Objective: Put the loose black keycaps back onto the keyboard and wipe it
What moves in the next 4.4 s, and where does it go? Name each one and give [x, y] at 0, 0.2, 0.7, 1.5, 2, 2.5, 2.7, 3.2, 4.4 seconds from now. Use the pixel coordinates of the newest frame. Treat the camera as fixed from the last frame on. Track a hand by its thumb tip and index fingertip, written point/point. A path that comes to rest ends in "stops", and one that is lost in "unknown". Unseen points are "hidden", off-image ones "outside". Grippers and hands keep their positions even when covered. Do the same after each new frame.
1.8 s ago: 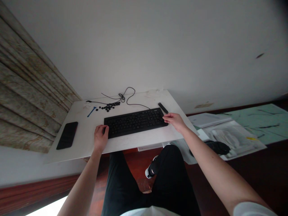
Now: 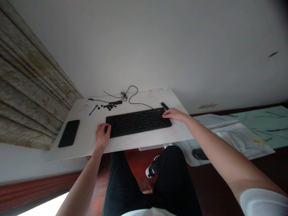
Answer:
black keycap: hidden hidden hidden hidden hidden [113, 108] [118, 112] [124, 123] [142, 135]
left hand: [109, 126]/[110, 126] [109, 126]/[110, 126] [110, 127]/[110, 126] [107, 122]/[107, 120] [111, 111]/[112, 111] [112, 107]/[111, 107] [116, 113]/[114, 111] [123, 125]/[121, 123] [141, 138]/[142, 136]
right hand: [162, 118]/[162, 117] [162, 118]/[164, 115] [161, 119]/[167, 117] [173, 111]/[174, 118] [172, 111]/[173, 119] [172, 111]/[173, 119] [172, 111]/[173, 119] [167, 114]/[168, 118] [142, 135]/[141, 135]

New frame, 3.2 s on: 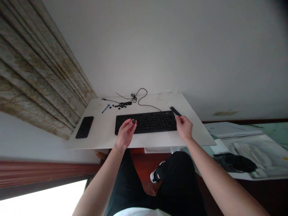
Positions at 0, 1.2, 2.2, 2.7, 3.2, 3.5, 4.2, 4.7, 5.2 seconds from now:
black keycap: [134, 121] [149, 134] [180, 122] [177, 124] [174, 123] [174, 121] [156, 137] hidden hidden
left hand: [132, 123]/[131, 121] [148, 136]/[150, 135] [122, 125]/[122, 123] [122, 125]/[122, 123] [122, 125]/[122, 123] [123, 125]/[123, 123] [157, 140]/[159, 136] [150, 129]/[150, 126] [151, 130]/[150, 128]
right hand: [176, 116]/[176, 121] [150, 134]/[149, 134] [180, 121]/[180, 122] [176, 125]/[175, 126] [174, 125]/[173, 126] [174, 123]/[173, 123] [156, 137]/[156, 139] [174, 131]/[173, 133] [156, 132]/[155, 131]

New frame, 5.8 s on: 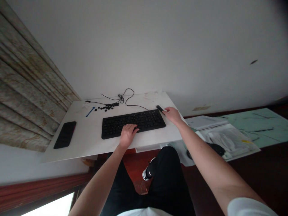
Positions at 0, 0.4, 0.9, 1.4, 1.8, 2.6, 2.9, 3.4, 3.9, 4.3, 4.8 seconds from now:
black-handled wire keycap puller: [161, 110] [161, 109] [165, 101] [152, 104] [150, 105] [150, 105] [150, 105] [148, 106] [148, 107] [149, 106] [151, 107]
left hand: [138, 130]/[137, 127] [145, 125]/[144, 123] stops
right hand: [162, 111]/[163, 111] [161, 113]/[164, 113] [157, 104]/[159, 103] [145, 109]/[148, 110] [144, 110]/[147, 112] [144, 109]/[147, 111] [144, 110]/[147, 112] [143, 112]/[145, 113] stops

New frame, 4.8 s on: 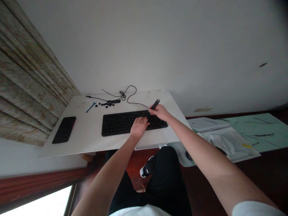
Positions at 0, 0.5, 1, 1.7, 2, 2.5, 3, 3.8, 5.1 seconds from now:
black-handled wire keycap puller: [154, 106] [155, 104] [152, 104] [169, 100] [163, 107] stops
black keycap: hidden hidden hidden hidden hidden [145, 115] [154, 117] [168, 122] hidden
right hand: [147, 111]/[148, 111] [148, 109]/[149, 109] [146, 110]/[147, 111] [162, 102]/[162, 105] [162, 110]/[166, 110] [147, 116]/[142, 115] [165, 114]/[163, 114] [168, 122]/[166, 122] [148, 113]/[149, 114]

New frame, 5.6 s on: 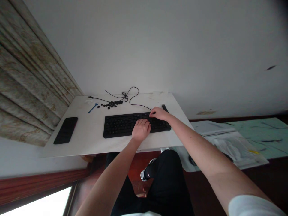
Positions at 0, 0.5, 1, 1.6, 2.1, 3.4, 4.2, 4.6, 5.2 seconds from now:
black keycap: hidden [171, 126] [171, 126] [171, 126] [171, 126] [172, 127] [170, 128] [171, 128] [178, 123]
right hand: [150, 117]/[149, 118] [149, 117]/[149, 117] [149, 117]/[150, 117] [149, 117]/[149, 113] [160, 109]/[160, 110] [172, 129]/[169, 126] [170, 130]/[167, 127] [170, 130]/[168, 127] [179, 123]/[174, 123]

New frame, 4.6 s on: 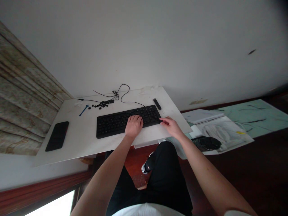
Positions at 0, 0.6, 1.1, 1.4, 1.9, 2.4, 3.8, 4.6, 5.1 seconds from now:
black keycap: [162, 121] [167, 115] [162, 120] [159, 120] [159, 120] [158, 119] stops
right hand: [161, 122]/[159, 120] [167, 115]/[163, 116] [160, 121]/[161, 119] [156, 121]/[157, 119] [156, 122]/[156, 118] [157, 119]/[157, 119] [156, 120]/[157, 121] stops

